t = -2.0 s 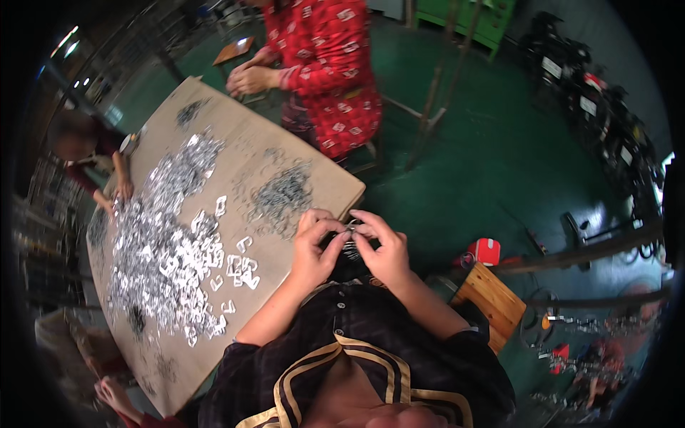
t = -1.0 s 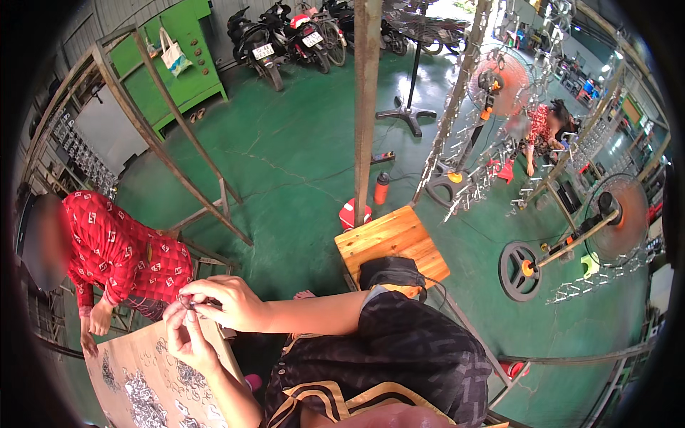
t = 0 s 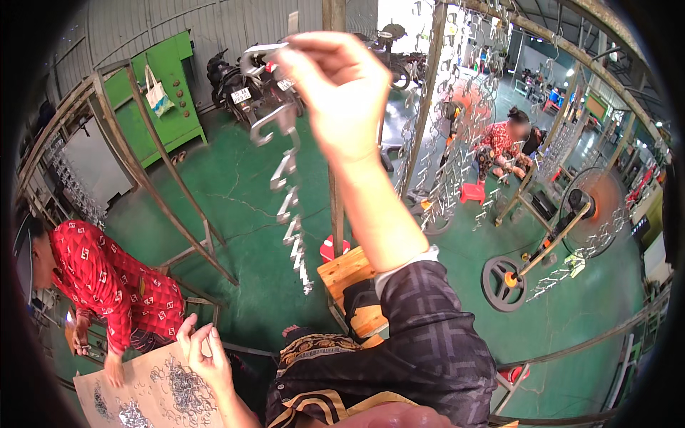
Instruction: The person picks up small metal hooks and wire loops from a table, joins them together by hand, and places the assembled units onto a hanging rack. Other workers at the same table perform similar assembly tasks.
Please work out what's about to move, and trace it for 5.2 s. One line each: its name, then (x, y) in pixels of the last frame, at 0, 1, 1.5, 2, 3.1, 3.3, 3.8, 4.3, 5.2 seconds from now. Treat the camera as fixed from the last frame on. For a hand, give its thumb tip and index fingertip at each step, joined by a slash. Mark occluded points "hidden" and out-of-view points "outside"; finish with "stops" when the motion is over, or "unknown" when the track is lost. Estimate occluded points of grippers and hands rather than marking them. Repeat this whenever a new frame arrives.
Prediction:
long chain of metal hooks: (285, 177) (494, 196) (518, 170) (525, 143) (484, 172) stops
left hand: (212, 332)/(210, 328) (234, 325)/(231, 323) (236, 329)/(233, 326) (242, 331)/(239, 328) (241, 350)/(241, 348) (242, 348)/(241, 347) (246, 352)/(244, 351) stops
right hand: (280, 57)/(289, 42) (561, 46)/(567, 45) (563, 38)/(567, 38) (556, 28)/(558, 27) (561, 204)/(560, 204) (510, 266)/(511, 265) (458, 252)/(470, 239) (455, 239)/(471, 234) (455, 237)/(458, 239)

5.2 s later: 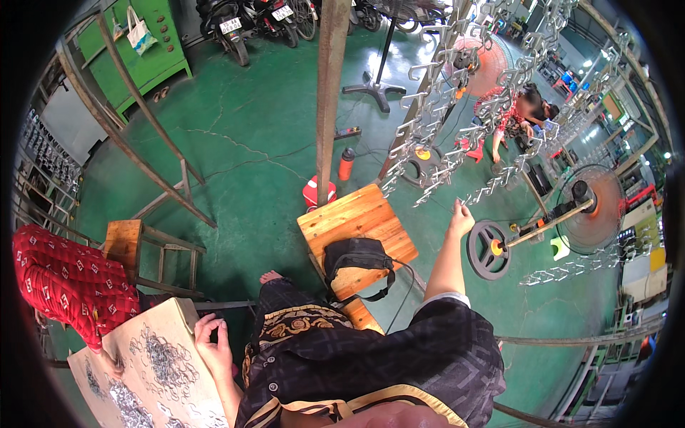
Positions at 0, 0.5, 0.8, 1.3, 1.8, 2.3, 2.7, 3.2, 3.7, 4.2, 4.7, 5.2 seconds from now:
small bunch of linked metal hooks: (461, 202) (458, 212) (408, 211) (409, 214) (309, 252) (233, 368) (231, 382) (233, 409) (229, 402) (218, 388) (215, 375) (219, 372)
left hand: (222, 325)/(220, 323) (226, 325)/(224, 322) (242, 324)/(238, 321) (244, 332)/(241, 329) (250, 323)/(245, 320) (228, 370)/(226, 367) (228, 391)/(226, 390) (235, 411)/(235, 410) (232, 404)/(232, 405) (224, 387)/(220, 391) (215, 405)/(206, 414) (193, 387)/(192, 388)
right hand: (455, 202)/(458, 203) (462, 205)/(461, 211) (407, 213)/(406, 214) (406, 212)/(404, 217) (309, 256)/(308, 257) (243, 366)/(238, 367) (240, 374)/(239, 377) (198, 407)/(190, 404) (195, 395)/(186, 395) (209, 383)/(203, 381) (214, 368)/(208, 367) (218, 364)/(212, 363)

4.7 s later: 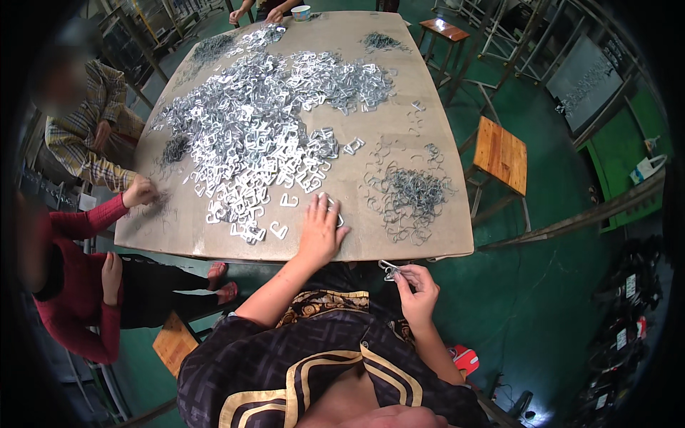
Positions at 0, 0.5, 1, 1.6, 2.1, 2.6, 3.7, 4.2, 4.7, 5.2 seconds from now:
small bunch of linked metal hooks: (390, 271) (390, 275) (409, 269) (405, 274) (384, 278) (369, 273) (367, 255) (366, 258) (368, 226) (385, 200)
left hand: (345, 225)/(336, 206) (371, 205)/(369, 203) (367, 205)/(371, 200) (397, 280)/(398, 270) (377, 283)/(376, 279) (362, 276)/(360, 273) (364, 258)/(362, 253) (364, 255)/(362, 252) (368, 247)/(361, 229) (376, 237)/(375, 228)
right hand: (397, 274)/(401, 267) (398, 279)/(402, 273) (415, 276)/(419, 269) (404, 280)/(414, 268) (392, 261)/(395, 253) (360, 225)/(363, 218) (377, 227)/(380, 225) (376, 229)/(379, 228) (379, 229)/(381, 228) (390, 206)/(391, 206)

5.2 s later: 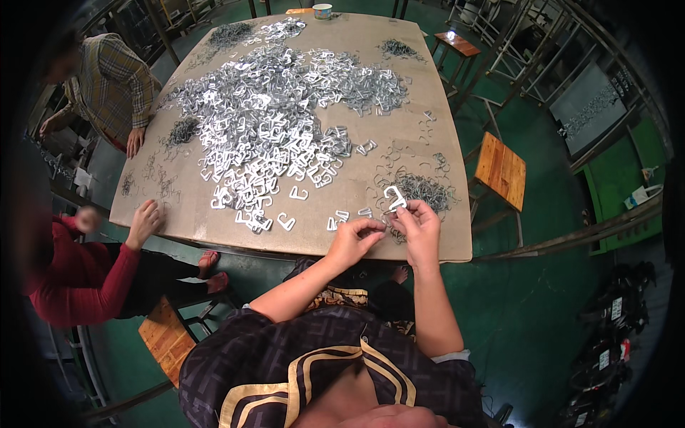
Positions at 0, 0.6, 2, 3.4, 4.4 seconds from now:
small bunch of linked metal hooks: (395, 201) (432, 211) (364, 216) (389, 274) (393, 273)
left hand: (380, 237)/(381, 229) (396, 233)/(392, 228) (357, 212)/(350, 207) (385, 287)/(383, 280) (386, 275)/(384, 268)
right hand: (399, 208)/(400, 208) (431, 219)/(436, 218) (366, 232)/(369, 221) (401, 272)/(402, 272) (396, 279)/(399, 268)

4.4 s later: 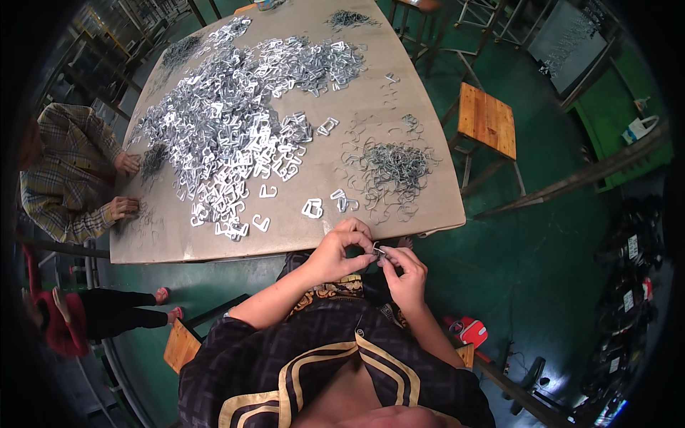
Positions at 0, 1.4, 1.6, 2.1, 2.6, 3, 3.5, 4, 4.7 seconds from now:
small bunch of linked metal hooks: (379, 254) (371, 248) (372, 252) (388, 251) (384, 247) (379, 251) (368, 253) (356, 261) (359, 260)
silver metal hook: (338, 199) (338, 199) (338, 199) (338, 199) (338, 199) (338, 199) (338, 199) (336, 196) (346, 214)
left hand: (371, 258)/(367, 251) (366, 264)/(363, 256) (363, 264)/(363, 258) (374, 207)/(371, 205) (374, 206)/(374, 202) (372, 248)/(369, 242) (362, 253)/(357, 248) (359, 267)/(357, 263) (364, 269)/(362, 262)
right hand: (384, 259)/(385, 247) (377, 244)/(376, 234) (380, 251)/(380, 241) (396, 255)/(398, 246) (392, 255)/(397, 239) (383, 255)/(389, 237) (372, 259)/(373, 240) (341, 207)/(341, 191) (361, 215)/(353, 202)

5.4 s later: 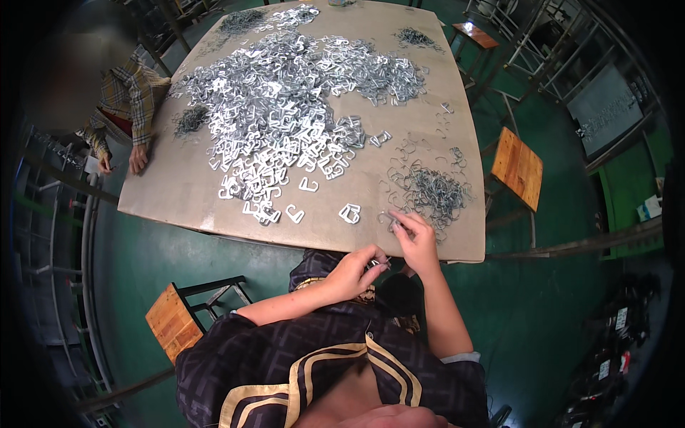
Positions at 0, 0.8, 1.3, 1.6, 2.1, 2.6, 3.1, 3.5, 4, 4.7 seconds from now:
small bunch of linked metal hooks: (379, 261) (381, 267) (386, 268) (387, 266) (392, 264) (394, 271) (397, 276) (399, 277) (399, 269) (392, 266)
silver metal hook: (389, 219) (391, 252) (394, 253) (393, 251) hidden hidden hidden hidden hidden hidden
left hand: (384, 269)/(381, 261) (387, 272)/(384, 265) (388, 273)/(386, 267) (389, 272)/(386, 264) (379, 266)/(374, 256) (311, 187)/(292, 168) (393, 215)/(401, 206) (399, 210)/(399, 206) (403, 215)/(402, 209) (383, 272)/(381, 264)
right hand: (396, 227)/(392, 212) (401, 260)/(398, 245) (404, 260)/(402, 246) (402, 262)/(400, 248) (403, 266)/(401, 255) (405, 278)/(403, 266) (407, 283)/(408, 270) (407, 283)/(409, 268) (403, 278)/(408, 262) (394, 273)/(403, 252)

